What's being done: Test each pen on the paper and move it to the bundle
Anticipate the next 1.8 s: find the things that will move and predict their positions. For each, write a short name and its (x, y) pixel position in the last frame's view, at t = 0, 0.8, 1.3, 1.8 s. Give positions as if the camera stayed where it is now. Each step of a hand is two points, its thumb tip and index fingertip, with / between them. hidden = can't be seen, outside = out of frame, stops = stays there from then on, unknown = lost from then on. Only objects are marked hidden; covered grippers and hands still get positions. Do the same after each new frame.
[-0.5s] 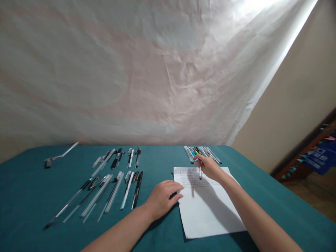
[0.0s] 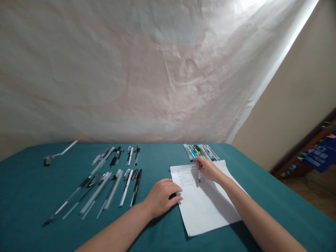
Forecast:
clear pen with black grip: (200, 171) (224, 178) stops
right hand: (201, 167)/(194, 162) (210, 177)/(210, 180) (211, 178)/(212, 182) (211, 179)/(213, 183)

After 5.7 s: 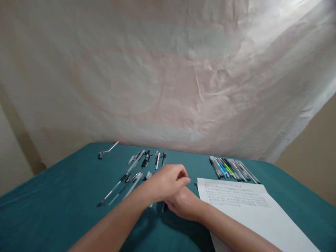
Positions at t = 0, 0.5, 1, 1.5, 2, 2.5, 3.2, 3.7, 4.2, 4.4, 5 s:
black pen barrel: (172, 190) (184, 187) (188, 188) (190, 190) (186, 187) (185, 185) (184, 186) stops
thin ink refill with dark tip: hidden hidden hidden hidden (183, 176) (167, 160) (167, 159) (167, 159) (168, 159) (169, 163) (169, 163)
left hand: (188, 183)/(187, 183) (179, 191)/(177, 198) (184, 186)/(188, 189) (186, 187)/(189, 188) (189, 185)/(188, 188) (167, 155)/(168, 158) (166, 155)/(168, 157) (166, 155)/(168, 157) (167, 155)/(169, 157) stops

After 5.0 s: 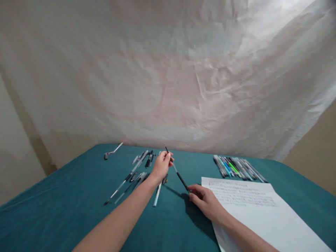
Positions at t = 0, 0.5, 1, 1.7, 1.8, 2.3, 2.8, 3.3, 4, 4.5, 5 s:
thin ink refill with dark tip: (172, 162) (181, 168) hidden hidden hidden hidden hidden hidden hidden hidden hidden
gold pen tip cone: (166, 181) (166, 181) (166, 181) hidden hidden hidden (175, 160) (180, 164) (180, 166) (181, 167) (184, 169)
left hand: (171, 154)/(173, 156) (181, 163)/(184, 165) (170, 173)/(171, 175) (167, 184)/(170, 184) (167, 186)/(170, 186) (170, 184)/(172, 185) (176, 160)/(176, 161) (180, 163)/(179, 163) (181, 165)/(180, 164) (183, 167)/(181, 166) (185, 168)/(184, 168)

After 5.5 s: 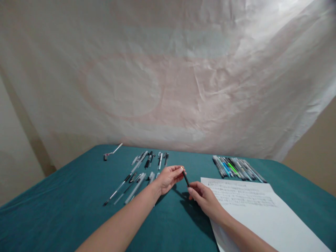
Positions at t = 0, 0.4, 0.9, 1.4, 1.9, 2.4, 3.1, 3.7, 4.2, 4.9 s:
white sheet of paper with handwriting: (248, 214) (248, 214) (248, 214) (248, 214) (248, 214) (248, 214) (248, 214) (248, 214) (255, 220) (254, 220)
black pen barrel: (189, 185) (189, 185) (189, 186) (189, 185) (189, 185) (189, 186) (190, 186) (220, 182) (268, 198) (275, 200)
gold pen tip cone: (184, 171) (183, 172) (184, 172) (184, 171) (183, 171) (183, 172) (184, 171) (201, 164) (243, 190) (251, 202)
left hand: (184, 170)/(184, 169) (185, 171)/(184, 170) (184, 171)/(184, 170) (184, 171)/(184, 170) (184, 170)/(184, 169) (184, 171)/(184, 170) (184, 169)/(184, 168) (201, 182)/(203, 181) (224, 241)/(230, 222) (224, 240)/(231, 221)
right hand: (190, 190)/(189, 192) (191, 188)/(190, 193) (190, 190)/(190, 192) (189, 191)/(192, 191) (189, 192)/(191, 191) (188, 192)/(190, 190) (192, 187)/(189, 193) (209, 176)/(202, 166) (246, 190)/(245, 192) (255, 198)/(258, 205)

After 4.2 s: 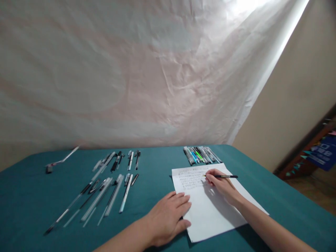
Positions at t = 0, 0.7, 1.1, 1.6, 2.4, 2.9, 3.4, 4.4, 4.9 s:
black pen barrel: (222, 176) (227, 177) (227, 178) (228, 177) (228, 177) (229, 177) (229, 184) (169, 200) (167, 198)
gold pen tip cone: (205, 175) (212, 183) (211, 184) (212, 184) (212, 185) (213, 184) (211, 179) (159, 177) (157, 180)
dark translucent pen cap: (135, 180) (135, 180) (135, 180) (135, 180) (135, 180) (135, 180) (135, 180) (154, 172) (157, 176)
right hand: (207, 175)/(207, 176) (214, 179)/(216, 184) (214, 180)/(216, 184) (214, 180)/(217, 184) (215, 180)/(217, 184) (216, 179)/(218, 183) (214, 181)/(213, 181) (170, 195)/(163, 188) (168, 194)/(161, 188)

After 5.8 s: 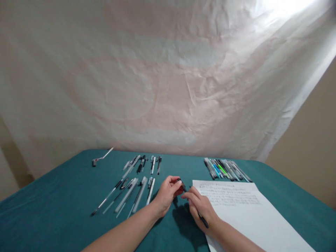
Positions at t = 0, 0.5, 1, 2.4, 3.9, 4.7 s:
black pen barrel: (197, 209) (186, 188) (196, 172) (200, 169) (200, 169) hidden
dark translucent pen cap: (183, 185) (173, 177) (186, 161) hidden hidden hidden
clear pen barrel with black grip: (159, 166) (159, 166) (159, 166) (160, 166) (189, 192) (180, 179)
left hand: (183, 182)/(180, 179) (172, 174)/(169, 173) (174, 176)/(170, 172) (170, 176)/(172, 176) (172, 178)/(171, 175) (182, 183)/(182, 181)
right hand: (190, 203)/(182, 200) (194, 195)/(189, 191) (202, 177)/(202, 181) (161, 174)/(158, 174) (178, 181)/(179, 175) (182, 159)/(185, 162)

